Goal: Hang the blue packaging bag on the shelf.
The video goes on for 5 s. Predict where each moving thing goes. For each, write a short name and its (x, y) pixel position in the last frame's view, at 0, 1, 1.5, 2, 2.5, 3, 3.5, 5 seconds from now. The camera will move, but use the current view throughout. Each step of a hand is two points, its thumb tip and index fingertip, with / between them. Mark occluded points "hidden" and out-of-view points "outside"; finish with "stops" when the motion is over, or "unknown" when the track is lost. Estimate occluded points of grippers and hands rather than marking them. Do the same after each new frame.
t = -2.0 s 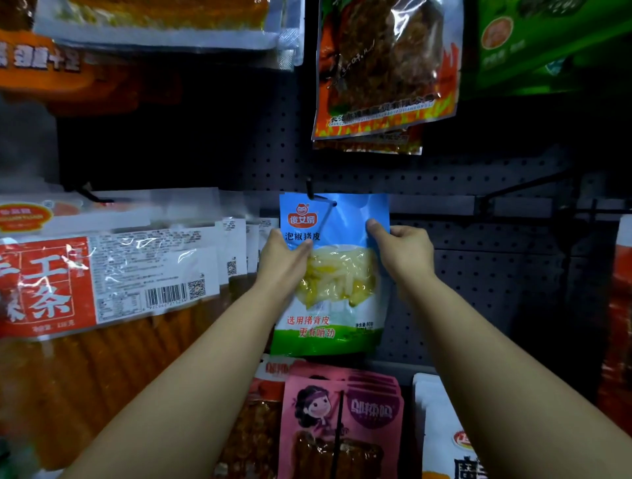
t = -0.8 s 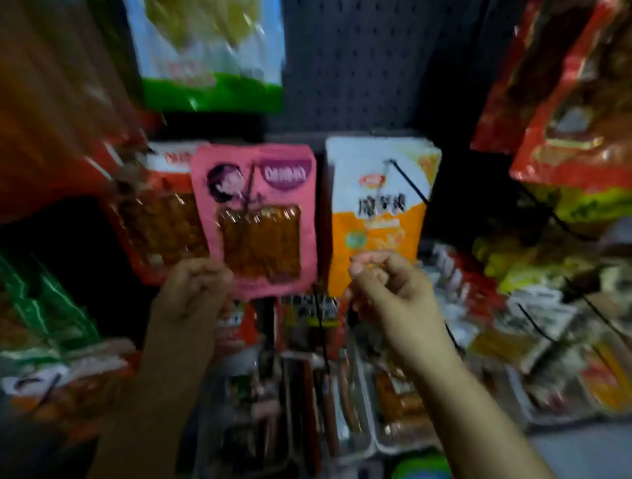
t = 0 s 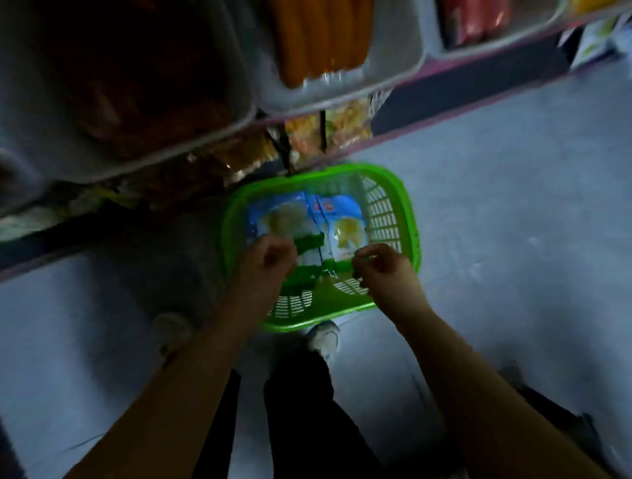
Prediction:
blue pork skin snack bag: (344, 232) (336, 242) (353, 255) hidden hidden hidden hidden hidden
left hand: (291, 254)/(294, 253) (296, 223)/(273, 225) (288, 241)/(275, 222) unknown
right hand: (351, 260)/(350, 258) (334, 236)/(356, 236) (341, 255)/(352, 248) unknown

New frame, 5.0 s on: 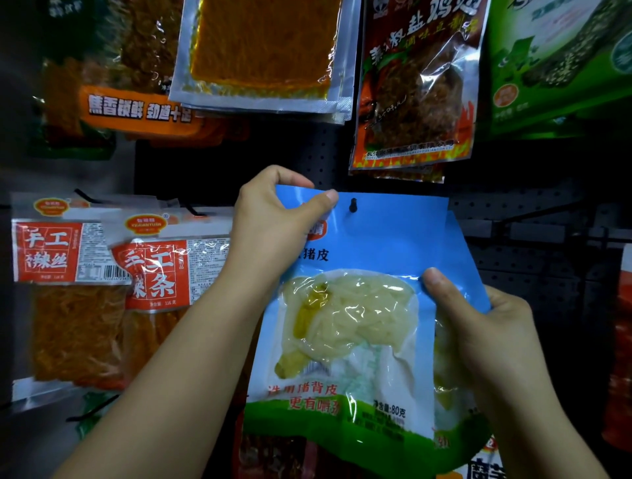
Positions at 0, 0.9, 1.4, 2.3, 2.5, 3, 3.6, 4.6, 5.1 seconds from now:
blue pork skin snack bag: (348, 326) (359, 289) (364, 288) (363, 233) (363, 233) hidden hidden hidden hidden
blue pork skin snack bag: (457, 346) (425, 327) (426, 329) (430, 356) (401, 348) (371, 312) (360, 317) (365, 284) (362, 284)
left hand: (335, 185)/(309, 187) (348, 248)/(326, 237) (353, 250)/(331, 240) (321, 252)/(358, 261) (340, 254)/(343, 247) (315, 203)/(317, 197) (321, 227)/(314, 221) (344, 261)/(318, 239) (333, 303)/(323, 295)
right hand: (428, 277)/(437, 318) (413, 255)/(435, 290) (425, 272)/(432, 304) (448, 276)/(440, 298) (426, 266)/(418, 272) (405, 202)/(395, 227) (391, 222)/(383, 247) (387, 251)/(405, 262) (390, 319)/(403, 346)

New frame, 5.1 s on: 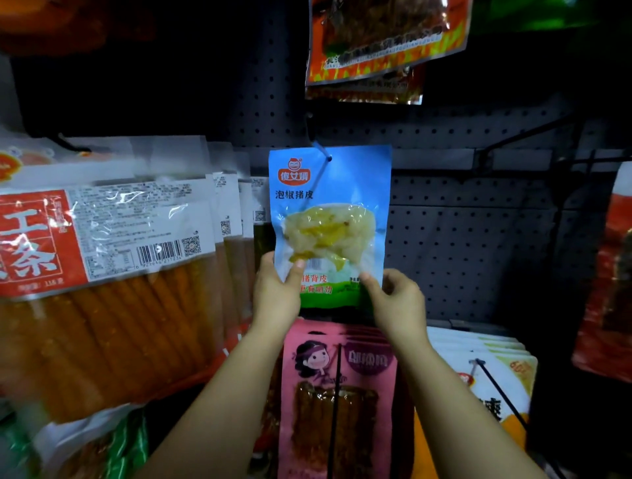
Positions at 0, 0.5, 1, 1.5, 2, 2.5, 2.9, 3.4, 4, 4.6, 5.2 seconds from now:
blue pork skin snack bag: (330, 232) (326, 274) (326, 274) (326, 274) (326, 274) (326, 274) (326, 274) (326, 274) (326, 274) hidden hidden
blue pork skin snack bag: hidden hidden outside outside outside outside outside outside (297, 441) (303, 190) (312, 161)
blue pork skin snack bag: hidden hidden outside outside outside outside outside hidden outside (389, 349) (378, 333)
left hand: (298, 257)/(286, 249) outside outside outside outside outside outside outside (301, 391)/(310, 379) (253, 130)/(233, 129) (265, 105)/(241, 119)
right hand: (364, 269)/(379, 296) outside outside outside outside outside outside outside outside/(435, 424) (422, 305)/(430, 261) (412, 285)/(417, 245)

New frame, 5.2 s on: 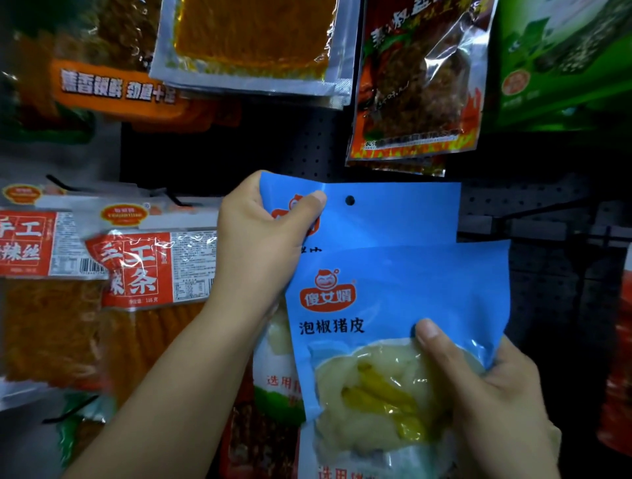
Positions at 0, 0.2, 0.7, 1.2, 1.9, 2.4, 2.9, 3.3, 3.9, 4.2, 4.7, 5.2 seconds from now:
blue pork skin snack bag: (351, 229) (357, 227) (347, 249) (345, 240) (363, 226) hidden hidden hidden hidden hidden hidden hidden
blue pork skin snack bag: (395, 375) (396, 372) (385, 347) (382, 323) (396, 347) (353, 330) (346, 310) (352, 305) (358, 287) (360, 285) (353, 284) (349, 310)
left hand: (321, 190)/(305, 200) (327, 188)/(306, 197) (333, 217)/(324, 212) (340, 222)/(323, 214) (355, 264)/(340, 240) (316, 236)/(324, 234) (314, 208)/(309, 197) (322, 243)/(309, 236) (334, 241)/(320, 235) (336, 287)/(309, 261) (326, 323)/(302, 292) outside
right hand: (423, 334)/(428, 302) (424, 332)/(428, 306) (405, 296)/(405, 296) (397, 279)/(400, 278) (416, 298)/(419, 294) (413, 230)/(387, 239) (407, 203)/(386, 224) (409, 230)/(427, 278) (402, 232)/(417, 263) (388, 295)/(402, 276) (377, 335)/(387, 308) outside

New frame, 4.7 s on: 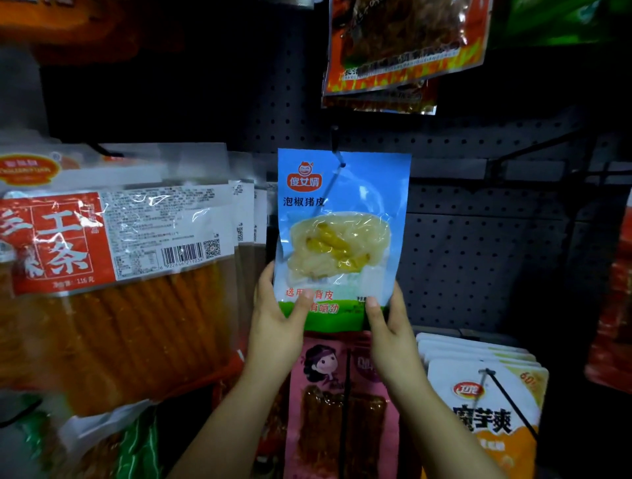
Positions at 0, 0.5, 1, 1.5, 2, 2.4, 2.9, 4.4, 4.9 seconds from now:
blue pork skin snack bag: (339, 242) (338, 193) stops
blue pork skin snack bag: hidden hidden outside outside outside outside outside outside (398, 393)
blue pork skin snack bag: hidden hidden hidden hidden hidden outside outside outside (252, 259)
left hand: (311, 287)/(281, 257) (303, 468)/(307, 466) outside outside outside outside outside outside (270, 194)/(281, 215)
right hand: (367, 295)/(376, 266) (418, 458)/(411, 454) outside outside outside outside outside outside (476, 315)/(479, 317)

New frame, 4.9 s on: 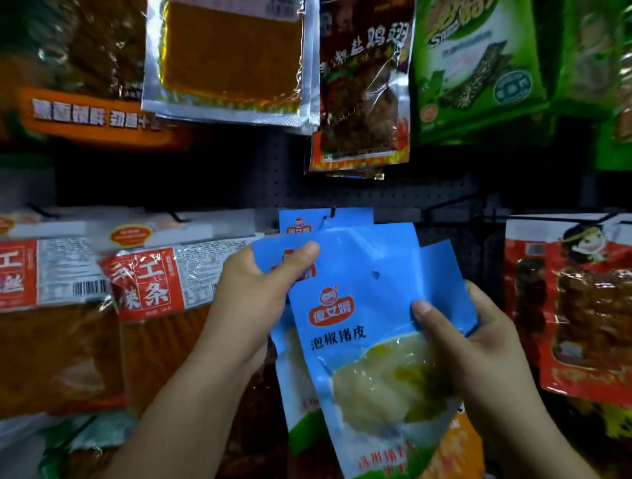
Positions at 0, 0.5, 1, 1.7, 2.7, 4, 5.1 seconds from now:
blue pork skin snack bag: (380, 365) (367, 321) (353, 313) (350, 310) (339, 317) (329, 283) (328, 275)
blue pork skin snack bag: (306, 281) (303, 255) (302, 258) (310, 251) (342, 222) hidden hidden
left hand: (317, 249)/(321, 259) (310, 204)/(303, 215) (303, 217)/(304, 221) (300, 218)/(287, 212) (320, 236)/(308, 241) (315, 256)/(297, 234) (296, 374)/(294, 353)
right hand: (416, 304)/(417, 305) (398, 261)/(402, 260) (379, 259)/(381, 263) (369, 259)/(369, 265) (369, 235)/(370, 246) (340, 205)/(350, 209) (357, 361)/(359, 342)

